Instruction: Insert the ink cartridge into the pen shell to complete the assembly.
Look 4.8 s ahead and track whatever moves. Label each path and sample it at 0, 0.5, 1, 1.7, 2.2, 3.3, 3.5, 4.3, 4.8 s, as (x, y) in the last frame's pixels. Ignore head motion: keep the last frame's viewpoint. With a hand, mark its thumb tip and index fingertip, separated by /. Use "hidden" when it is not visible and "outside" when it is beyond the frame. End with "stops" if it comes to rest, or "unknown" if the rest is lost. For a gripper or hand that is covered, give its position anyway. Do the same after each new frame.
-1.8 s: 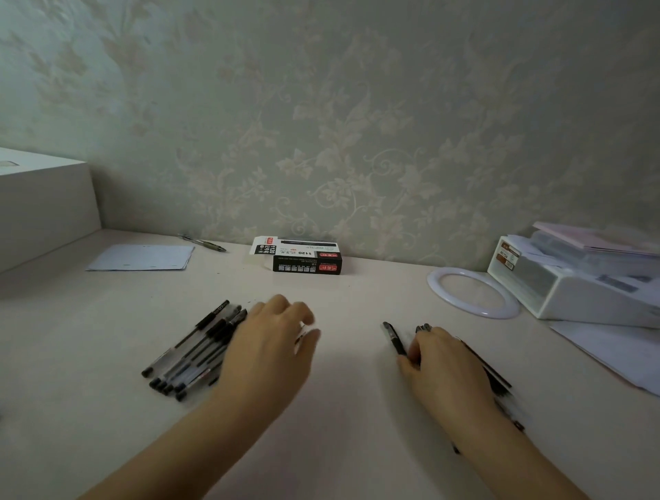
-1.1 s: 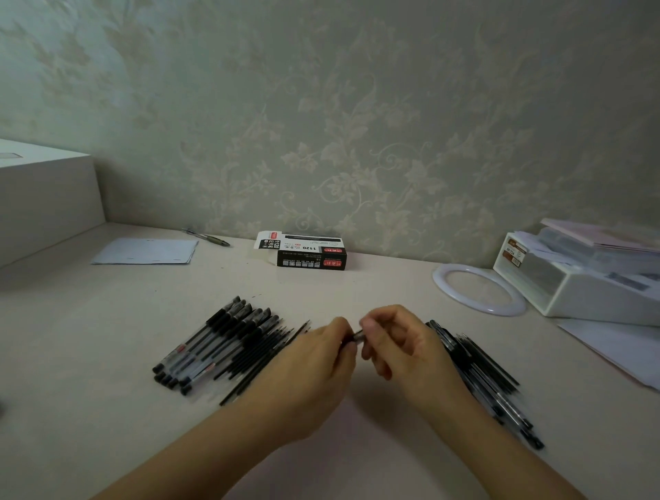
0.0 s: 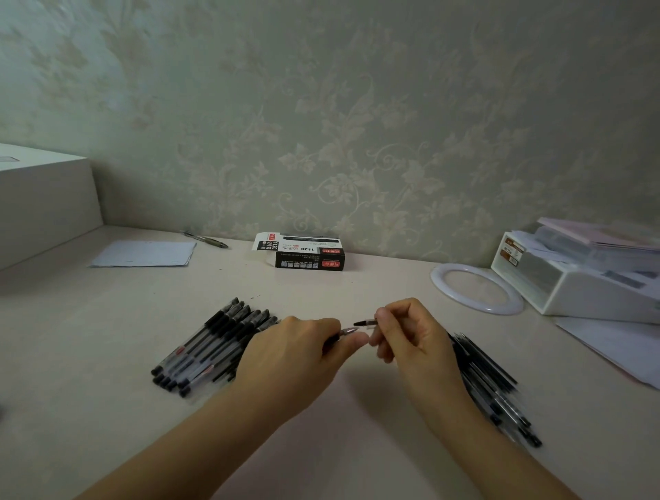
black gel pen with clear barrel: (340, 334) (334, 342) (345, 343) (345, 341) (342, 340) (339, 336) (348, 339) (295, 334) (297, 331)
pen cap with black clip: (367, 323) (361, 355) hidden hidden (361, 346) stops
silver pen tip cone: (350, 331) (349, 339) (356, 344) (357, 343) (366, 337) (367, 367) stops
thin black ink cartridge: hidden hidden hidden hidden (357, 339) (357, 328) (363, 332) (462, 333) hidden
left hand: (364, 335)/(318, 349) (337, 339)/(328, 339) (351, 341)/(352, 347) (351, 339)/(350, 343) (350, 337)/(347, 342) (343, 336)/(353, 323) (356, 343)/(360, 333) (308, 336)/(296, 331) (296, 328)/(288, 337)
right hand: (377, 312)/(377, 325) (360, 354)/(354, 345) (357, 343)/(355, 348) (358, 337)/(357, 345) (371, 326)/(367, 330) (360, 344)/(364, 342) (366, 333)/(356, 332) (461, 331)/(467, 343) (410, 319)/(408, 328)

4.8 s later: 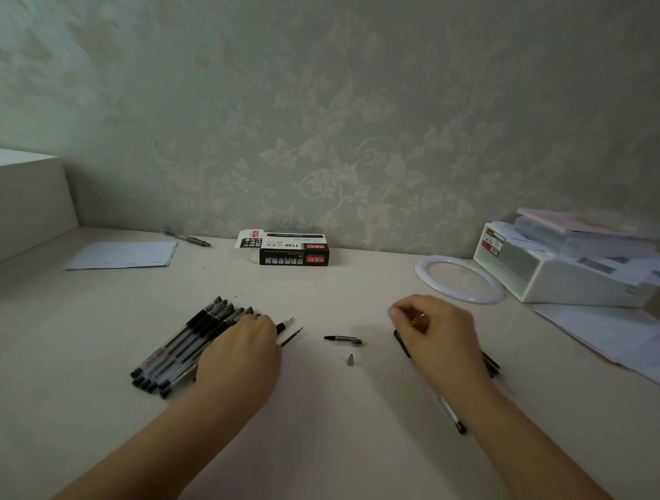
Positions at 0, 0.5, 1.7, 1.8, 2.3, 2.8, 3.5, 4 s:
black gel pen with clear barrel: (280, 327) (318, 335) (320, 332) (320, 334) (319, 341) stops
silver pen tip cone: (350, 360) (350, 360) (360, 352) (359, 354) (342, 338) (338, 342) (344, 345) (340, 341)
thin black ink cartridge: (292, 337) (374, 321) (339, 324) (339, 325) hidden hidden hidden hidden
left hand: (279, 325)/(271, 333) (334, 334)/(337, 329) (333, 333)/(340, 326) (331, 334)/(341, 325) (330, 341)/(344, 335) (336, 342)/(338, 345) (340, 351)/(342, 349) (336, 348)/(337, 347)
right hand: (392, 311)/(390, 319) (393, 300)/(379, 315) (337, 353)/(347, 337) (342, 357)/(350, 346) (347, 337)/(345, 333) (342, 346)/(339, 342) (342, 329)/(351, 363) (339, 343)/(343, 346)

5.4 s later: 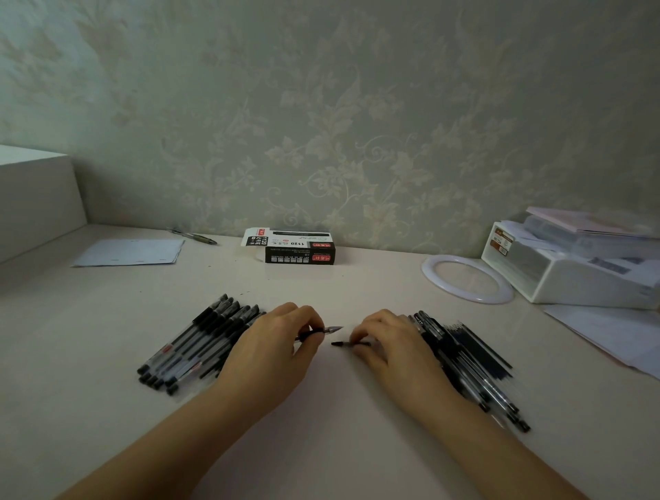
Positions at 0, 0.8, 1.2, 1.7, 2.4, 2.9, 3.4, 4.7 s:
black gel pen with clear barrel: (313, 333) (316, 340) (319, 338) (323, 331) (203, 300) (152, 330) stops
pen cap with black clip: (349, 343) (340, 338) (340, 339) (340, 331) (213, 294) (204, 295) (194, 295) (194, 295)
black gel pen with clear barrel: hidden hidden hidden hidden (409, 338) (398, 330) (345, 336) (323, 328)
pen cap with black clip: hidden hidden hidden hidden hidden (391, 320) (371, 321) (361, 325)
left hand: (322, 328)/(325, 330) (333, 341)/(323, 339) (334, 337)/(324, 337) (338, 331)/(327, 332) (199, 299)/(191, 304) (262, 286)/(253, 273) (343, 341)/(339, 342) (341, 331)/(317, 333)
right hand: (353, 342)/(345, 336) (348, 339)/(338, 335) (348, 338)/(338, 333) (348, 331)/(338, 320) (395, 334)/(410, 335) (390, 322)/(404, 333) (351, 321)/(351, 334) (364, 328)/(365, 325)

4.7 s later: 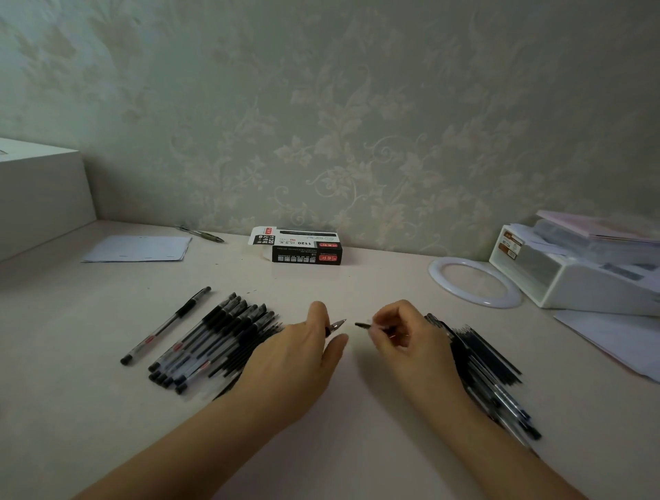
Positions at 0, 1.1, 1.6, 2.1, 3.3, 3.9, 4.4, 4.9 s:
black gel pen with clear barrel: (331, 329) (341, 336) (342, 337) (338, 331) (334, 333) (295, 331) (323, 312) (334, 334)
pen cap with black clip: (369, 327) hidden hidden (372, 342) stops
silver pen tip cone: (339, 324) (355, 335) (353, 338) (383, 322) (367, 357) stops
thin black ink cartridge: hidden hidden hidden (354, 325) (453, 308) hidden hidden hidden
thin black ink cartridge: hidden hidden hidden hidden hidden (313, 334) (356, 312) (398, 313)
left hand: (349, 332)/(325, 334) (348, 331)/(347, 336) (349, 333)/(348, 337) (343, 326)/(347, 327) (342, 331)/(344, 326) (307, 335)/(297, 328) (333, 314)/(325, 316) (348, 329)/(354, 328)
right hand: (372, 330)/(373, 327) (355, 324)/(354, 327) (353, 335)/(352, 332) (380, 315)/(381, 317) (473, 276)/(456, 288) (455, 328)/(462, 345) (383, 316)/(381, 322) (416, 300)/(400, 309)

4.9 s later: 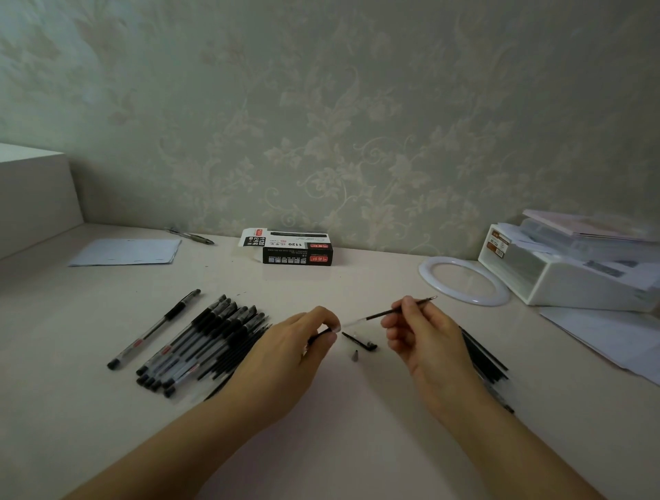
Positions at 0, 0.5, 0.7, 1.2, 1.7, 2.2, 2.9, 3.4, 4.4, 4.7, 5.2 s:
black gel pen with clear barrel: (323, 334) (324, 334) (326, 337) (320, 337) (322, 343) (325, 343) (323, 346) (325, 345) (308, 335) (315, 339) (320, 339)
pen cap with black clip: (360, 341) (360, 341) (360, 341) (360, 341) hidden hidden hidden hidden (341, 338) stops
silver pen tip cone: (355, 356) (355, 356) (355, 356) (357, 340) (347, 336) (346, 338) (342, 342) (346, 342) (333, 334) hidden hidden
thin black ink cartridge: (386, 312) (382, 314) (374, 316) (341, 329) hidden hidden hidden hidden hidden hidden hidden
left hand: (336, 328)/(342, 328) (342, 330)/(349, 331) (344, 334)/(351, 333) (335, 335)/(346, 328) (342, 341)/(353, 338) (339, 338)/(346, 346) (341, 350)/(342, 346) (344, 349)/(344, 348) (322, 333)/(326, 332) (333, 337)/(337, 335) (335, 333)/(342, 331)
right hand: (404, 299)/(388, 309) (401, 300)/(385, 311) (369, 309)/(355, 322) (356, 338)/(355, 340) (351, 335)/(348, 332) (346, 333)/(351, 354) (342, 337)/(344, 343) (344, 336)/(349, 357) (355, 339)/(351, 335) (347, 344)/(340, 336) (343, 344)/(338, 334)

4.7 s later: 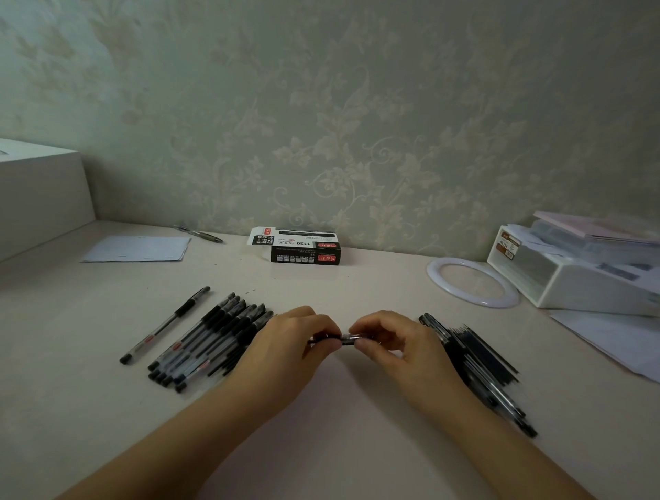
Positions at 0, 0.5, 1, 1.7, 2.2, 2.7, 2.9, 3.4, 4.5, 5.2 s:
black gel pen with clear barrel: (326, 337) (331, 337) (249, 274) (216, 298) (183, 330) stops
pen cap with black clip: (350, 339) (349, 340) (263, 268) (221, 296) stops
black gel pen with clear barrel: hidden hidden hidden (421, 339) (403, 333) (368, 313) (345, 325) (322, 317) (342, 335) (340, 331)
pen cap with black clip: hidden hidden hidden (414, 330) (398, 327) (391, 295) (366, 315) (368, 304) (358, 357) (358, 357)
left hand: (342, 336)/(346, 334) (344, 332)/(352, 331) (242, 274)/(248, 273) (206, 302)/(207, 307) (325, 318)/(325, 307) (362, 326)/(354, 299) (352, 324)/(351, 322) (352, 317)/(297, 338) (349, 331)/(351, 331) (346, 330)/(350, 331)
right hand: (356, 343)/(349, 336) (352, 343)/(347, 333) (362, 328)/(363, 311) (407, 336)/(421, 332) (407, 322)/(414, 334) (384, 300)/(383, 292) (358, 316)/(349, 318) (381, 302)/(373, 305) (354, 329)/(353, 332) (352, 332)/(347, 322)

